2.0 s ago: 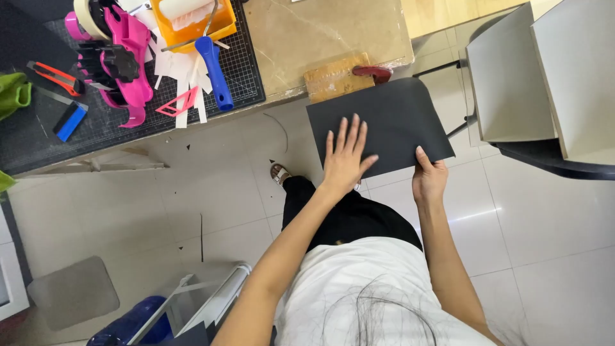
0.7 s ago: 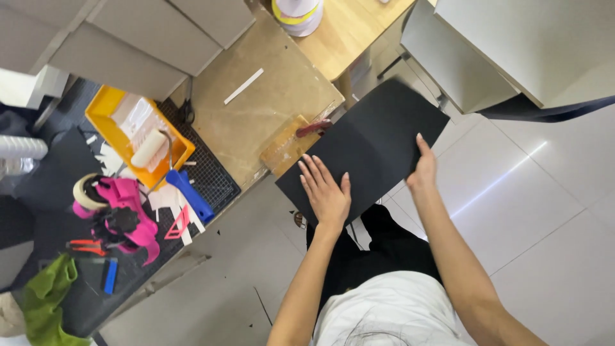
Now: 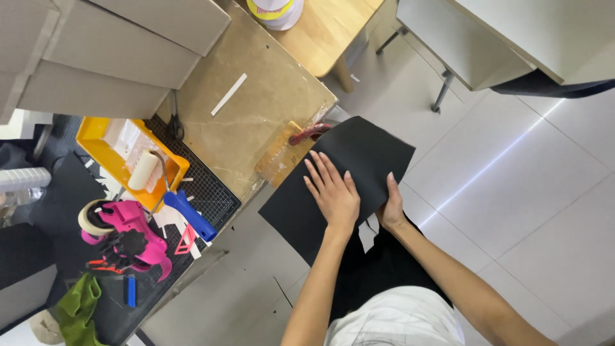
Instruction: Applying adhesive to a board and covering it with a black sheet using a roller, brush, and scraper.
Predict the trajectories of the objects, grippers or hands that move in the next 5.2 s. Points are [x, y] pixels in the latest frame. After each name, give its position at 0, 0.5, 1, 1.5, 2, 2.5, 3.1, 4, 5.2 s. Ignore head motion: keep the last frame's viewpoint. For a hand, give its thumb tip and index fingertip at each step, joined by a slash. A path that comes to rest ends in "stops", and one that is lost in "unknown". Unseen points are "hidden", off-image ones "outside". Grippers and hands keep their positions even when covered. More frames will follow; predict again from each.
black sheet on cardboard box: [334, 188] [332, 187] [324, 188] [320, 194] [320, 204] [320, 199] [322, 185] [308, 216] [251, 242]
blue scraper: [130, 290] [130, 290] [130, 290] [130, 290] [130, 290] [130, 290] [130, 290] [130, 290] [197, 280]
left hand: [348, 174]/[324, 154] [349, 175]/[340, 150] [348, 168]/[347, 157] [351, 162]/[345, 163] [351, 164]/[346, 166] [351, 163]/[345, 163] [305, 191]/[309, 186] [321, 251]/[306, 240] [186, 304]/[182, 302]
right hand: [392, 171]/[374, 162] [380, 125]/[384, 135] [356, 145]/[354, 151] [343, 156]/[346, 161] [342, 164]/[352, 173] [345, 164]/[349, 165] [399, 141]/[397, 138] [301, 207]/[297, 184] [220, 306]/[225, 272]

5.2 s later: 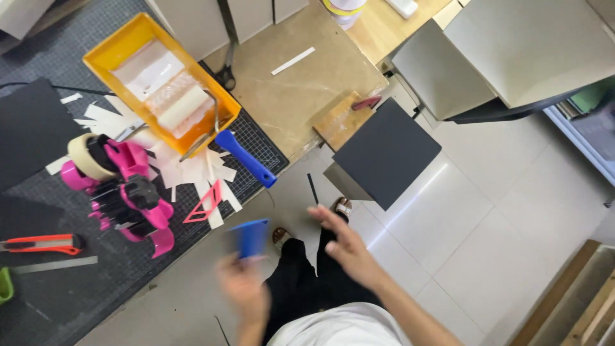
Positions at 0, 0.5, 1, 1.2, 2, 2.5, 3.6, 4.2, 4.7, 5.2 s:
black sheet on cardboard box: [387, 154] [396, 144] [391, 139] [391, 143] [383, 140] [385, 141] [389, 139] [391, 143] [387, 140] [376, 147]
blue scraper: [250, 238] [429, 172] [418, 127] [387, 142] [375, 188] [344, 169] [367, 182] [447, 138] [380, 194] [334, 164]
left hand: [241, 264]/[229, 265] [363, 173]/[355, 179] [364, 170]/[335, 149] [364, 173]/[349, 152] [357, 169]/[351, 151] [355, 169]/[347, 150] [356, 168]/[344, 149] stops
right hand: [328, 236]/[324, 204] [428, 154]/[421, 151] [418, 134]/[426, 113] [393, 147]/[396, 130] [377, 184]/[367, 181] [357, 169]/[346, 166] [377, 182]/[381, 164] [437, 141]/[460, 134] [382, 196]/[373, 195] [344, 167]/[334, 169]

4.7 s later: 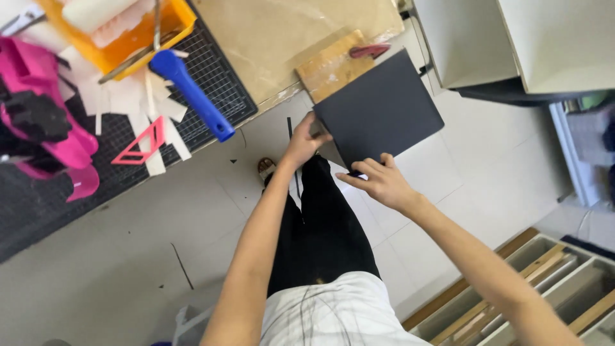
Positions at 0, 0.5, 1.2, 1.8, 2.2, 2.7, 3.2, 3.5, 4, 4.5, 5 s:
blue scraper: [354, 174] [307, 129] [325, 161] [337, 184] [326, 140] [316, 126] [354, 143] [364, 149] [379, 132] [336, 153] [362, 123]
left hand: [334, 135]/[326, 107] [333, 132]/[321, 109] [329, 121]/[324, 110] [327, 121]/[323, 110] [329, 125]/[324, 112] [324, 124]/[320, 111] [336, 134]/[325, 113] [337, 131]/[326, 114] [337, 133]/[327, 118] [336, 134]/[325, 118] [332, 132]/[324, 116]
right hand: [356, 176]/[346, 174] [319, 135]/[306, 135] [332, 156]/[319, 154] [349, 180]/[332, 174] [327, 142]/[330, 132] [322, 130]/[325, 120] [366, 144]/[378, 122] [370, 150]/[383, 131] [370, 145]/[377, 127] [340, 155]/[344, 139] [360, 130]/[366, 114]

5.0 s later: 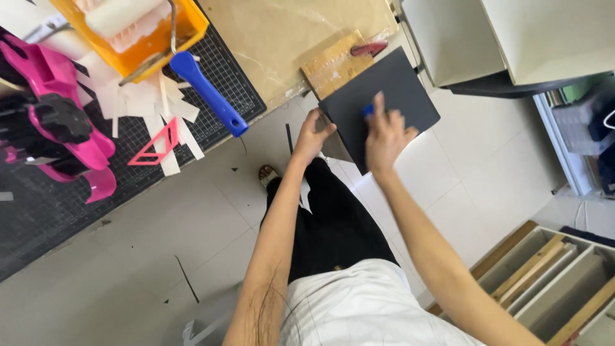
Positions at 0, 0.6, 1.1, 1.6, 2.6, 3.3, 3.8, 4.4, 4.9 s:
blue scraper: [369, 110] [368, 89] [354, 88] [430, 86] [356, 159] [398, 88] [376, 69] [358, 72] [320, 109]
right hand: [367, 117]/[372, 100] [363, 97]/[370, 78] [361, 92]/[361, 75] [416, 97]/[418, 89] [359, 156]/[373, 149] [393, 97]/[406, 79] [373, 72]/[372, 60] [353, 82]/[355, 68] [319, 111]/[321, 100]

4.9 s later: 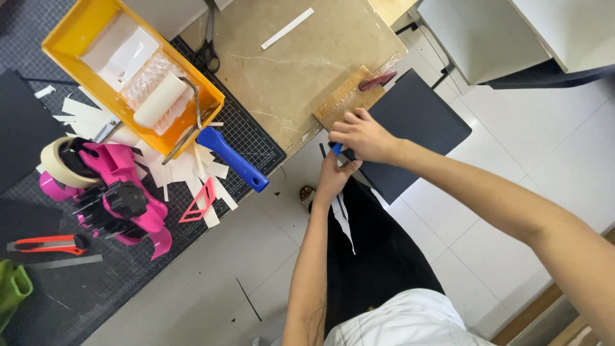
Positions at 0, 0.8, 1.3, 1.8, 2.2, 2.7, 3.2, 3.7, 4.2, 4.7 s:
black sheet on cardboard box: [401, 135] [402, 138] [372, 161] [369, 162] [366, 163] [393, 157] [398, 154] [394, 153] [387, 160] [389, 157]
blue scraper: [337, 148] [347, 147] [369, 131] [399, 118] [396, 161] [476, 152] [468, 149] [459, 145] [451, 142] [441, 138]
left hand: [361, 159]/[347, 135] [357, 165]/[349, 143] [331, 188]/[324, 165] [327, 186]/[321, 164] [326, 188]/[318, 167] [346, 179]/[327, 158] [392, 142]/[426, 103] [390, 143]/[413, 80] [387, 142]/[404, 118] [392, 142]/[401, 113]
right hand: [337, 150]/[336, 140] [365, 143]/[366, 129] [370, 140]/[374, 119] [389, 132]/[396, 116] [402, 168]/[407, 151] [466, 154]/[485, 138] [452, 142]/[434, 137] [455, 142]/[434, 138] [442, 147]/[443, 136] [431, 141]/[431, 126]

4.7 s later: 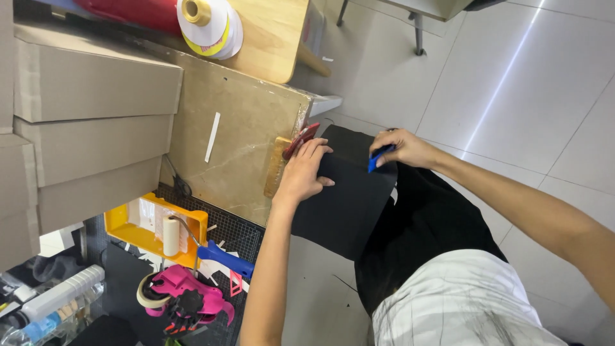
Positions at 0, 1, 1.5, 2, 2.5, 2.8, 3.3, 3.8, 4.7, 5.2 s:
black sheet on cardboard box: [342, 194] [342, 190] [340, 193] [337, 190] [341, 194] [342, 196] [344, 195] [346, 195] [344, 208] [356, 177]
blue scraper: [379, 158] [346, 162] [377, 176] [304, 167] [320, 182] [315, 147] [301, 201] [316, 156] [335, 225] [356, 195]
left hand: [331, 186]/[329, 154] [329, 179]/[288, 157] [321, 180]/[308, 170] [334, 197]/[328, 186] [317, 185]/[301, 167] [316, 152]/[303, 134] [302, 205]/[293, 185] [316, 159]/[302, 141] [325, 238]/[308, 217] [324, 216]/[303, 194]
right hand: [370, 166]/[362, 153] [347, 160]/[332, 156] [379, 176]/[359, 172] [302, 170]/[289, 167] [347, 213]/[336, 189] [345, 214]/[335, 188] [341, 215]/[337, 182] [330, 220]/[342, 167] [326, 229]/[317, 219] [356, 198]/[352, 178]

